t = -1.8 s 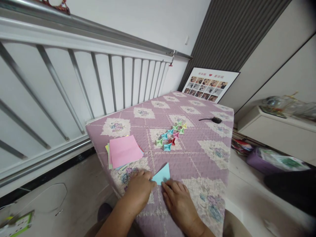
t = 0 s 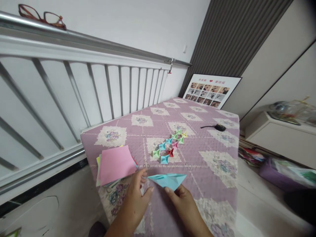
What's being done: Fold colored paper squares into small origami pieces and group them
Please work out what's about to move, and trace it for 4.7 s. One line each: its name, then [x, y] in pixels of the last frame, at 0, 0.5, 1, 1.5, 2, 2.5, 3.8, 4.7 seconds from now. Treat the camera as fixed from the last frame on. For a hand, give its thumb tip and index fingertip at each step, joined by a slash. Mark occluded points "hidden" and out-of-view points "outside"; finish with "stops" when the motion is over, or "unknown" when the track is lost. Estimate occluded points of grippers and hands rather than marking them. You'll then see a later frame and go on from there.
light blue origami paper: [168, 181] [191, 155] [186, 154] [193, 162] [192, 163] [194, 164] [191, 173] [192, 176]
left hand: [148, 187]/[146, 170] [186, 164]/[176, 157] [192, 155]/[187, 159] [188, 161]/[187, 161] [188, 164]/[186, 158] [190, 163]/[187, 156] [183, 171]/[187, 163] [184, 176]/[192, 173]
right hand: [165, 186]/[162, 182] [186, 158]/[183, 157] [191, 161]/[189, 165] [205, 158]/[200, 159] [200, 164]/[198, 166] [196, 166]/[195, 169] [198, 171]/[194, 169] [200, 177]/[192, 173]

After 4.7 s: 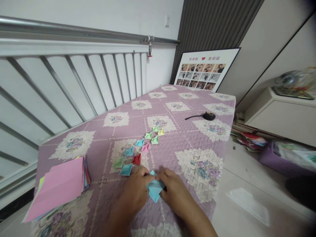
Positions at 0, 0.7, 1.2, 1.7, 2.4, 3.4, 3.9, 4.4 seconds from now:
left hand: [144, 189]/[156, 182] [147, 184]/[151, 188] [147, 187]/[148, 186] [146, 190]/[149, 186] [145, 193]/[149, 185] [146, 190]/[149, 185] [149, 190]/[148, 188] [146, 182]/[144, 186]
right hand: [164, 187]/[156, 183] [154, 174]/[157, 176] [154, 175]/[157, 172] [159, 199]/[154, 184] [164, 196]/[155, 184] [161, 190]/[157, 186] [158, 181]/[158, 185] [158, 178]/[162, 181]

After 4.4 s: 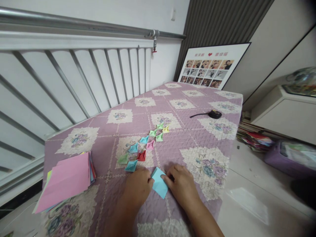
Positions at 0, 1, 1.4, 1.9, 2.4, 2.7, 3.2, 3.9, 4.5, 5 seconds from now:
left hand: [151, 179]/[149, 183] [153, 185]/[156, 177] [155, 191]/[158, 177] [155, 189]/[157, 179] [152, 178]/[154, 174] [151, 177]/[153, 176] [153, 190]/[158, 181] stops
right hand: [164, 175]/[168, 178] [162, 176]/[157, 172] [164, 178]/[159, 176] [165, 191]/[160, 179] [162, 179]/[162, 180] [159, 174]/[162, 176] [159, 170]/[162, 172] [160, 170]/[160, 170] [158, 198]/[155, 175] [165, 189]/[156, 178]

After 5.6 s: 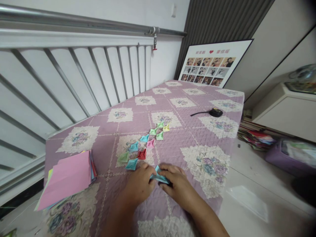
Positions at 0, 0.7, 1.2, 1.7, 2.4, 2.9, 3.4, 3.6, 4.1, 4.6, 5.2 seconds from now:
light blue origami paper: [159, 176] [162, 179] [160, 182] [162, 183] [161, 182] [160, 181] [160, 176] [160, 178] [160, 166] [159, 164] [161, 167]
left hand: [152, 179]/[157, 177] [155, 178]/[155, 180] [151, 175]/[155, 177] [153, 177]/[157, 178] [157, 187]/[157, 179] [154, 185]/[157, 178] [157, 173]/[158, 175] [156, 169]/[155, 176] [161, 173]/[160, 173] [156, 167]/[154, 172] [155, 166]/[154, 174]
right hand: [162, 184]/[156, 174] [163, 178]/[162, 182] [167, 177]/[165, 179] [169, 187]/[163, 185] [163, 182]/[160, 177] [163, 182]/[161, 179] [162, 175]/[164, 179] [161, 173]/[163, 180] [163, 166]/[166, 175] [162, 162]/[164, 171] [166, 162]/[167, 170]

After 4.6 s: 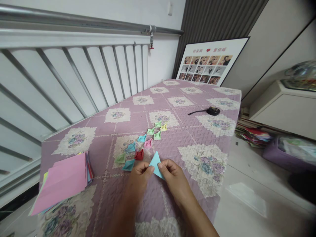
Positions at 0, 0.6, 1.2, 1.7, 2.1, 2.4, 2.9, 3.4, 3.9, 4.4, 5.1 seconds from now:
light blue origami paper: [156, 165] [157, 168] [157, 170] [155, 168] [156, 168] [159, 165] [162, 165] [162, 167] [161, 167] [160, 171] [161, 171]
left hand: [153, 167]/[151, 173] [152, 166]/[151, 175] [152, 166]/[150, 175] [148, 162]/[149, 173] [149, 162]/[149, 175] [151, 164]/[152, 176] [156, 172]/[158, 172] [157, 173]/[156, 177] [159, 174]/[159, 176] [158, 176]/[157, 180] [159, 176]/[157, 180]
right hand: [158, 162]/[161, 171] [163, 162]/[163, 170] [160, 163]/[161, 166] [159, 174]/[151, 172] [154, 178]/[150, 176] [157, 172]/[154, 173] [159, 168]/[158, 171] [159, 166]/[163, 165] [159, 166]/[161, 172] [162, 163]/[163, 172] [164, 161]/[166, 170]

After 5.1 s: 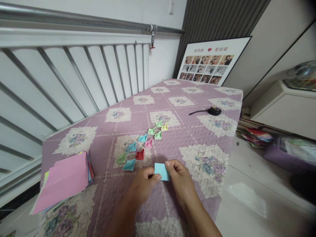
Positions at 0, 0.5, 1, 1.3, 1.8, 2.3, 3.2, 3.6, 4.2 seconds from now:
light blue origami paper: [161, 171] [159, 166] [158, 173] [160, 169] [157, 166] [157, 165] [160, 168] [160, 169] [158, 173]
left hand: [160, 176]/[158, 181] [158, 172]/[157, 176] [151, 165]/[151, 171] [154, 167]/[156, 169] [156, 170]/[156, 173] [156, 170]/[157, 173] [159, 173]/[160, 176] [157, 170]/[158, 173] [151, 167]/[151, 170]
right hand: [166, 161]/[167, 170] [159, 166]/[157, 169] [157, 172]/[156, 175] [158, 168]/[157, 171] [161, 166]/[162, 159] [161, 168]/[160, 169] [158, 167]/[158, 167] [158, 167]/[158, 167] [155, 169]/[154, 171]

